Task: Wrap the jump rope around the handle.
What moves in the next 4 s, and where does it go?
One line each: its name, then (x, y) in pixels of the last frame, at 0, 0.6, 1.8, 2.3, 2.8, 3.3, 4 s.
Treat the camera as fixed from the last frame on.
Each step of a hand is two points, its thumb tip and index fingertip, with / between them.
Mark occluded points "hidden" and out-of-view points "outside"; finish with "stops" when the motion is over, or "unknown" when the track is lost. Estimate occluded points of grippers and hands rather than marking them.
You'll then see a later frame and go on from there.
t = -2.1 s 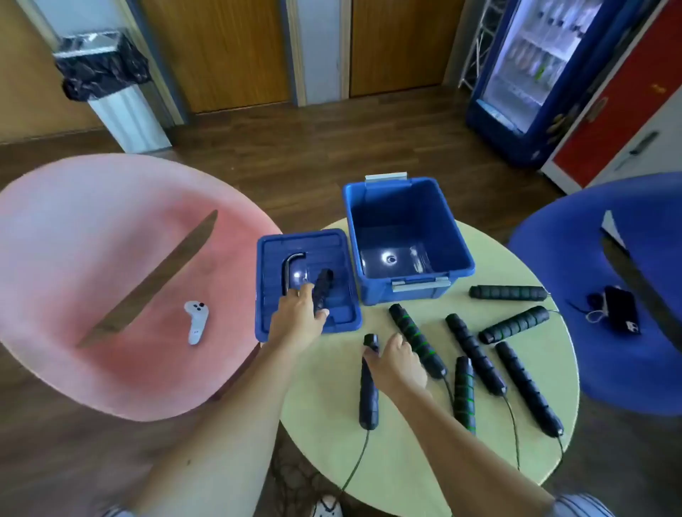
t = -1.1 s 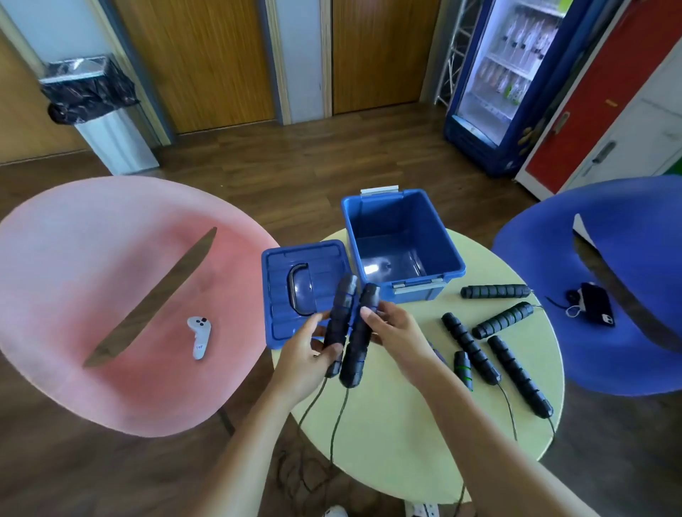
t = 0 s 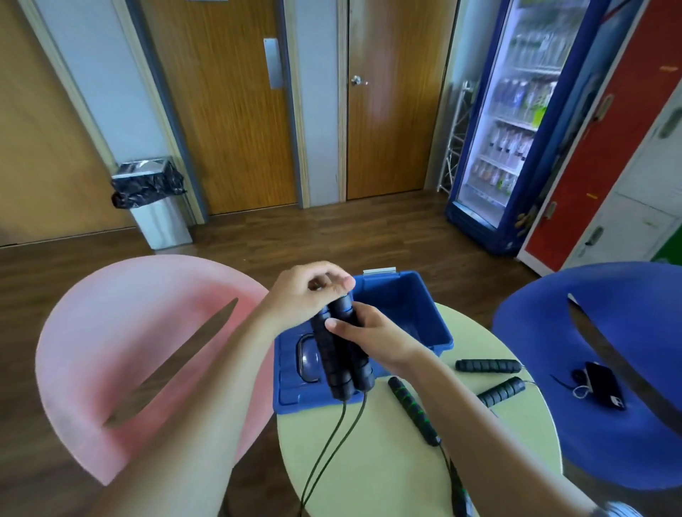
black jump rope with foam handles: (342, 350) (325, 320) (292, 311) (290, 314) (284, 319) (255, 303) (250, 292)
left hand: (358, 282)/(353, 286) (307, 265)/(305, 287) (320, 315)/(329, 314) (306, 312)/(325, 311) (313, 310)/(326, 305) (287, 300)/(290, 274) (302, 297)/(284, 264)
right hand: (327, 322)/(323, 323) (328, 370)/(332, 324) (343, 265)/(324, 278) (320, 279)/(313, 265) (304, 284)/(303, 277) (303, 328)/(316, 353) (313, 349)/(309, 407)

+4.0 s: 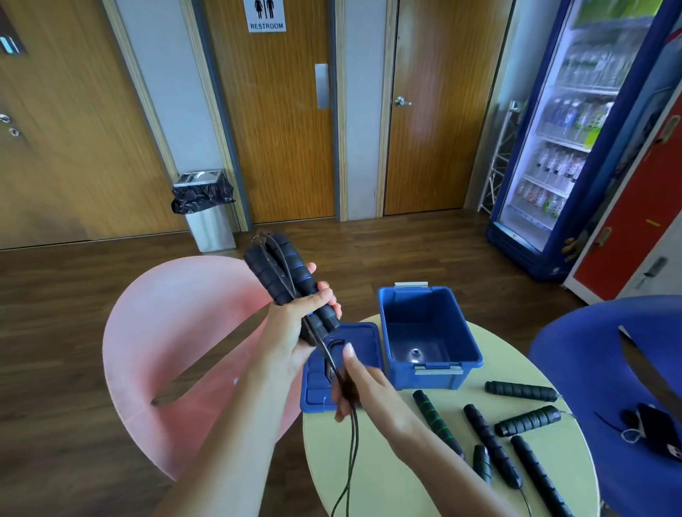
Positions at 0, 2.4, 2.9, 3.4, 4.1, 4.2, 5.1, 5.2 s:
black jump rope with foam handles: (292, 286) (275, 353) (249, 338) (245, 348) (244, 306) (239, 292) (292, 282) (308, 286)
right hand: (342, 345)/(335, 397) (284, 348)/(299, 372) (282, 374)/(296, 424) (270, 360)/(298, 375) (269, 294)/(281, 310) (280, 272)/(285, 300) (246, 245)/(310, 257) (244, 247)/(302, 264)

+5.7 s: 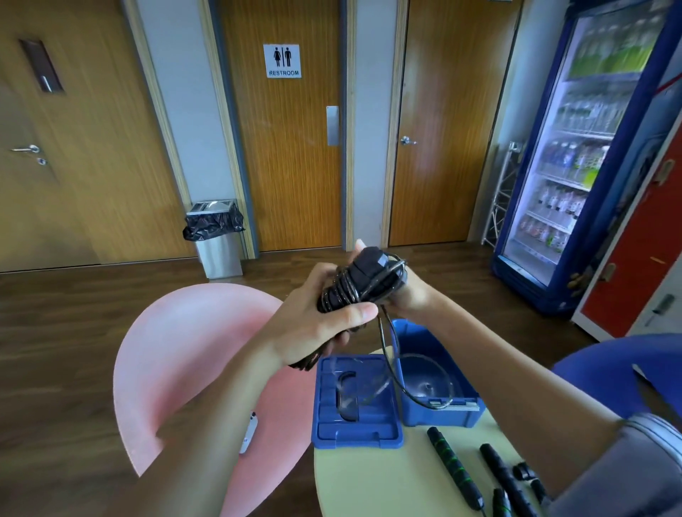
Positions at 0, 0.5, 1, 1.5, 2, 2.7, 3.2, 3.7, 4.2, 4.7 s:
black jump rope with foam handles: (346, 296) (333, 298) (309, 304) (358, 339) (344, 328) (311, 294) (305, 286) (287, 283) (289, 291) (312, 285)
left hand: (372, 312)/(362, 277) (354, 279)/(350, 289) (354, 323)/(304, 291) (386, 364)/(361, 329) (354, 341)/(369, 296) (323, 273)/(337, 284) (322, 270)/(324, 280) (306, 264)/(310, 274) (310, 276)/(311, 285) (333, 272)/(333, 282)
right hand: (352, 255)/(352, 277) (358, 293)/(358, 327) (368, 336)/(389, 350) (350, 324)/(368, 312) (387, 311)/(377, 303) (375, 315)/(378, 316) (394, 276)/(387, 312) (451, 293)/(447, 303) (478, 273)/(429, 303) (326, 352)/(331, 311)

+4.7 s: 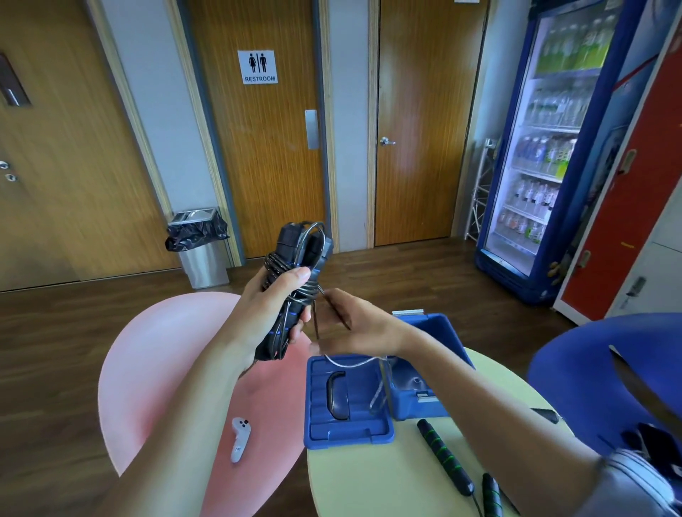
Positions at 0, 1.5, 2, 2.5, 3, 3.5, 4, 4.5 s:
black jump rope with foam handles: (291, 286) (282, 287) (280, 297) (337, 324) (329, 304) (314, 301) (318, 291) (331, 293)
left hand: (309, 271)/(312, 282) (307, 268)/(294, 278) (319, 309)/(284, 283) (359, 331)/(353, 320) (331, 292)/(342, 290) (314, 268)/(320, 284) (329, 266)/(313, 280) (321, 255)/(322, 279)
right hand: (309, 351)/(313, 311) (328, 310)/(321, 327) (334, 277)/(348, 315) (320, 269)/(328, 270) (338, 286)/(340, 309) (362, 361)/(347, 326) (341, 342)/(349, 313) (339, 330)/(358, 308)

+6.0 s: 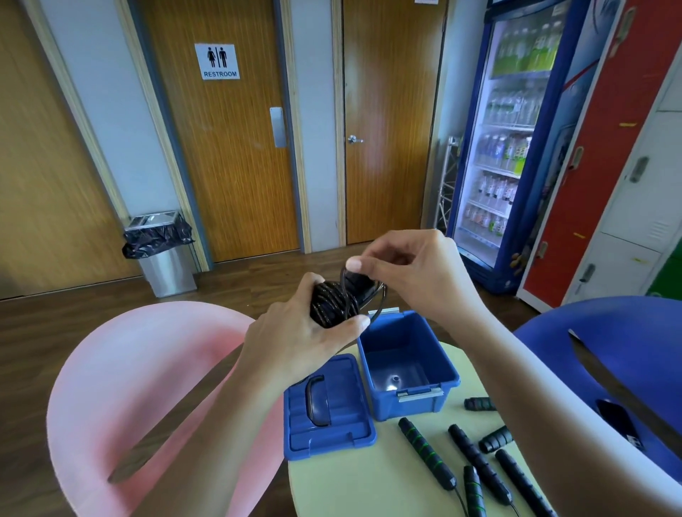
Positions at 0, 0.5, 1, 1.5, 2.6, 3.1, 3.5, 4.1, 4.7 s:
black jump rope with foam handles: (336, 304) (335, 298) (335, 303) (336, 303) (406, 326) (423, 321) (425, 315) (422, 315) (417, 315)
left hand: (368, 318)/(333, 299) (370, 313)/(332, 288) (369, 322)/(323, 289) (369, 321)/(327, 298) (446, 345)/(399, 309) (461, 338)/(414, 307) (468, 333)/(420, 308) (469, 333)/(420, 305) (463, 328)/(418, 307)
right hand: (345, 258)/(359, 265) (353, 246)/(356, 255) (349, 264)/(347, 265) (374, 266)/(352, 266) (401, 275)/(424, 316) (433, 285)/(424, 297) (458, 322)/(458, 268) (468, 324)/(464, 253) (464, 327)/(453, 276)

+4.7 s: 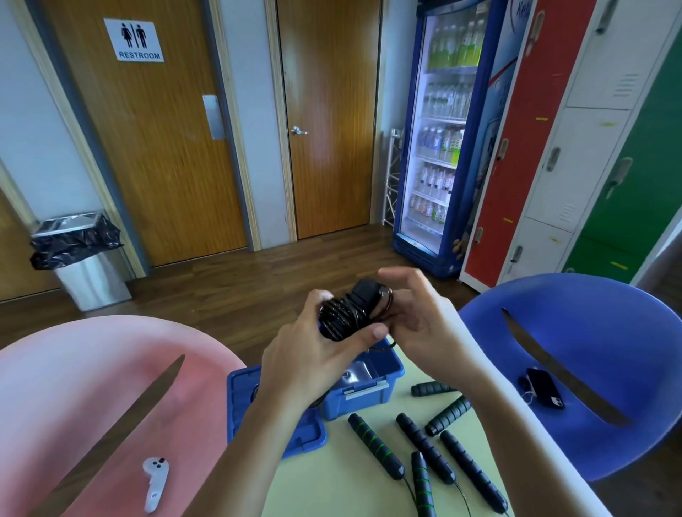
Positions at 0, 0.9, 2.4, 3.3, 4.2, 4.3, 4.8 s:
black jump rope with foam handles: (344, 317) (329, 311) (341, 325) (384, 332) (361, 329) (355, 332) (335, 360)
left hand: (385, 329)/(345, 308) (370, 324)/(327, 302) (299, 292)/(305, 312) (349, 314)/(361, 315) (343, 338)/(346, 338) (331, 342)/(330, 339) (317, 368)/(309, 350)
right hand: (393, 324)/(379, 272) (359, 325)/(355, 278) (378, 273)/(383, 308) (418, 288)/(428, 315) (355, 341)/(362, 324) (348, 341)/(357, 328) (329, 367)/(341, 355)

